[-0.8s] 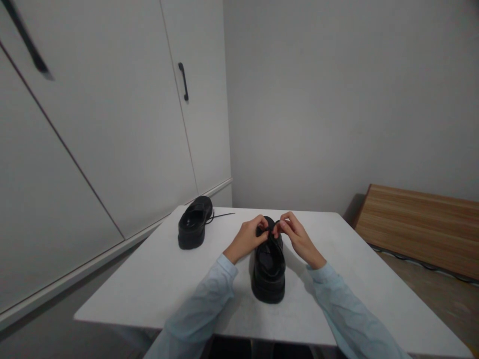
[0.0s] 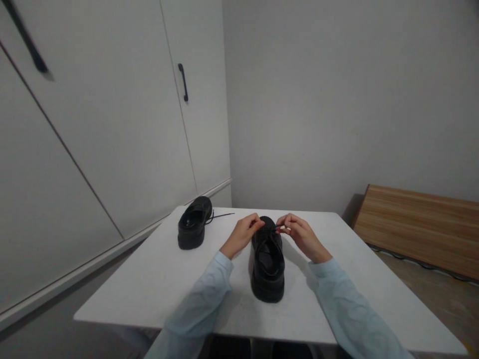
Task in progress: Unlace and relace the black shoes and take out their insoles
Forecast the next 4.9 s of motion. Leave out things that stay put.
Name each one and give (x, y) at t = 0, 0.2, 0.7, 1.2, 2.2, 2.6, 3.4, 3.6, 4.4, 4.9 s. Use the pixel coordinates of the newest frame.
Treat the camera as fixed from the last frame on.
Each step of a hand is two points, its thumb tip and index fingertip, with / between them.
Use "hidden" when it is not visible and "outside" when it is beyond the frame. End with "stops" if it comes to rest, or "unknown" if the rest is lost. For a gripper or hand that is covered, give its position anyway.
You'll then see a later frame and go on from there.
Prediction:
left hand: (264, 222)/(259, 229) (261, 216)/(258, 225) (257, 214)/(253, 227) (250, 210)/(248, 223) (256, 214)/(254, 219) (254, 211)/(250, 217) (271, 236)/(265, 225) (272, 248)/(268, 239) (267, 243)/(265, 239) (267, 237)/(265, 236)
right hand: (285, 222)/(286, 228) (288, 220)/(291, 226) (295, 214)/(294, 222) (289, 216)/(291, 226) (290, 217)/(293, 224) (289, 216)/(293, 224) (282, 222)/(284, 228) (276, 232)/(280, 236) (272, 241)/(280, 242) (271, 235)/(279, 238)

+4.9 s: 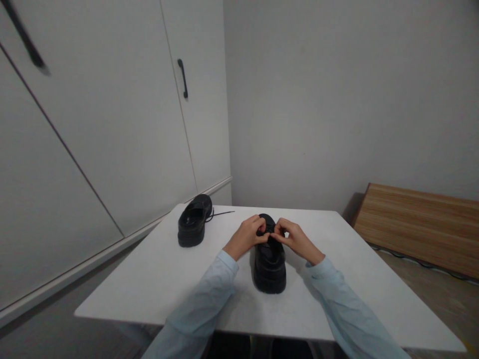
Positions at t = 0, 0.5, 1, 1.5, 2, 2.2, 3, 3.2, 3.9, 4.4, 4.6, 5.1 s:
left hand: (266, 235)/(264, 234) (267, 237)/(266, 234) (266, 239)/(261, 233) (258, 237)/(258, 233) (255, 236)/(260, 235) (254, 233)/(257, 238) (264, 227)/(265, 225) (265, 225)/(266, 226) (269, 229)/(267, 221) (266, 230)/(265, 224) (270, 228)/(264, 227) (271, 229)/(268, 230)
right hand: (270, 234)/(278, 236) (271, 236)/(278, 238) (276, 235)/(280, 243) (275, 237)/(267, 237) (272, 230)/(265, 228) stops

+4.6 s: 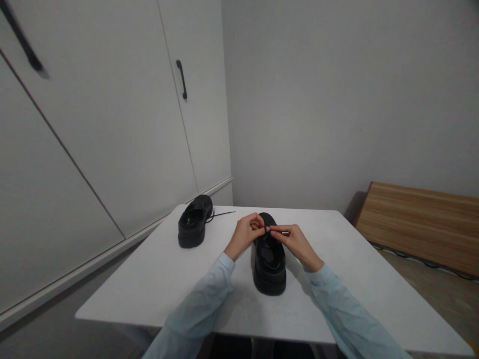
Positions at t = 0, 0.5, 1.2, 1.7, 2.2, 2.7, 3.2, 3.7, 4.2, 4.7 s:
left hand: (270, 229)/(264, 228) (272, 230)/(268, 231) (266, 230)/(265, 231) (261, 233)/(261, 236) (257, 235)/(257, 236) (263, 231)/(260, 233) (262, 233)/(261, 234) (259, 236)/(257, 238) (256, 223)/(256, 226) (245, 221)/(247, 221)
right hand: (269, 232)/(265, 227) (269, 233)/(266, 230) (276, 230)/(276, 234) (279, 231)/(282, 236) (284, 237)/(282, 239) (275, 229)/(278, 236) (274, 232)/(282, 243) (275, 236)/(285, 246) (277, 226)/(282, 241) (281, 218)/(283, 225)

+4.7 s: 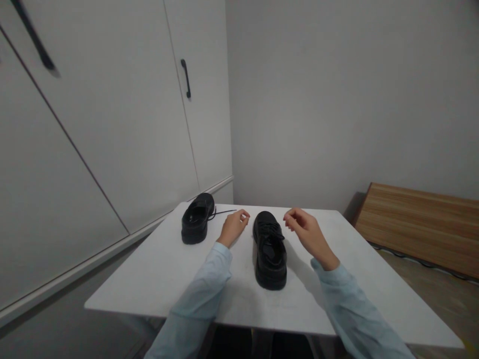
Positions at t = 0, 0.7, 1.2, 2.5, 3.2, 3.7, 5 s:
black leather shoe: (269, 250) (270, 247) (272, 245) (334, 228) (328, 226) stops
black shoelace: (270, 231) (270, 231) (276, 228) (337, 215) (332, 215) (325, 213) (327, 213)
left hand: (247, 218)/(249, 218) (253, 226)/(254, 227) (252, 225)/(254, 226) (253, 226)/(255, 227) (253, 226)/(255, 228) (252, 225)/(254, 226) (203, 221)/(205, 214)
right hand: (284, 215)/(286, 222) (266, 270)/(266, 262) (270, 262)/(272, 259) (340, 236)/(343, 232) (334, 237)/(335, 231) (327, 235)/(327, 227) (279, 239)/(276, 240)

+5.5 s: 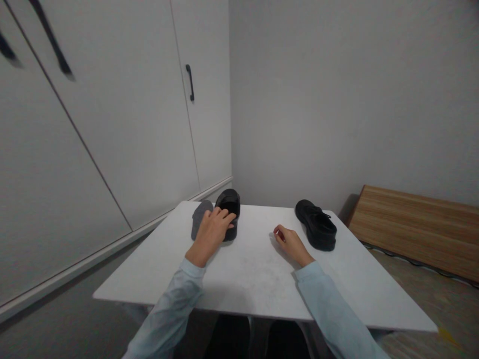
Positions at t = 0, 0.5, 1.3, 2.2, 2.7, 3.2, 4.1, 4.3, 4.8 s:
black leather shoe: (227, 213) (261, 235) (267, 242) (271, 243) stops
gray insole: (201, 218) (201, 218) (201, 218) (201, 218) (201, 218) (206, 216) (244, 231) (245, 235) (246, 242)
left hand: (232, 224)/(235, 219) (269, 253)/(270, 249) (277, 264)/(278, 259) (284, 269)/(280, 257) (225, 219)/(222, 214) (212, 226)/(214, 219) (250, 242)/(248, 236) (254, 246)/(249, 241) (240, 225)/(239, 226)
right hand: (276, 235)/(273, 235) (279, 232)/(275, 231) (275, 233)/(273, 222) (282, 233)/(279, 224) stops

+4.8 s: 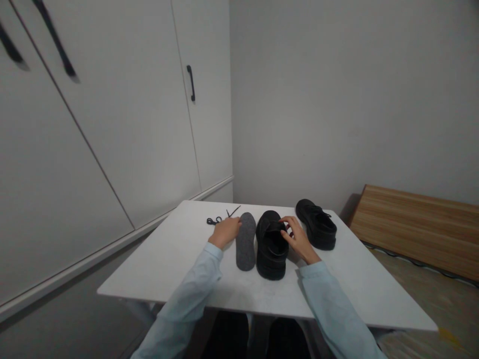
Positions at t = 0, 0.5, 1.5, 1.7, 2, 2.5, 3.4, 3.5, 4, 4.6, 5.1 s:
gray insole: (246, 241) (246, 241) (246, 241) (246, 241) (246, 241) (246, 242) (245, 245) (245, 244) (258, 242) (261, 281) (264, 270)
black shoelace: (220, 218) (226, 220) (226, 231) (230, 232) stops
left hand: (240, 224)/(239, 225) (220, 227)/(226, 221) (219, 226)/(229, 224) (219, 222)/(229, 220) (226, 216)/(236, 213) (241, 218)/(248, 211) (247, 215)/(253, 214) (247, 213)/(253, 214) (254, 201)/(261, 204) (275, 228)/(282, 229) (270, 238)/(271, 245)

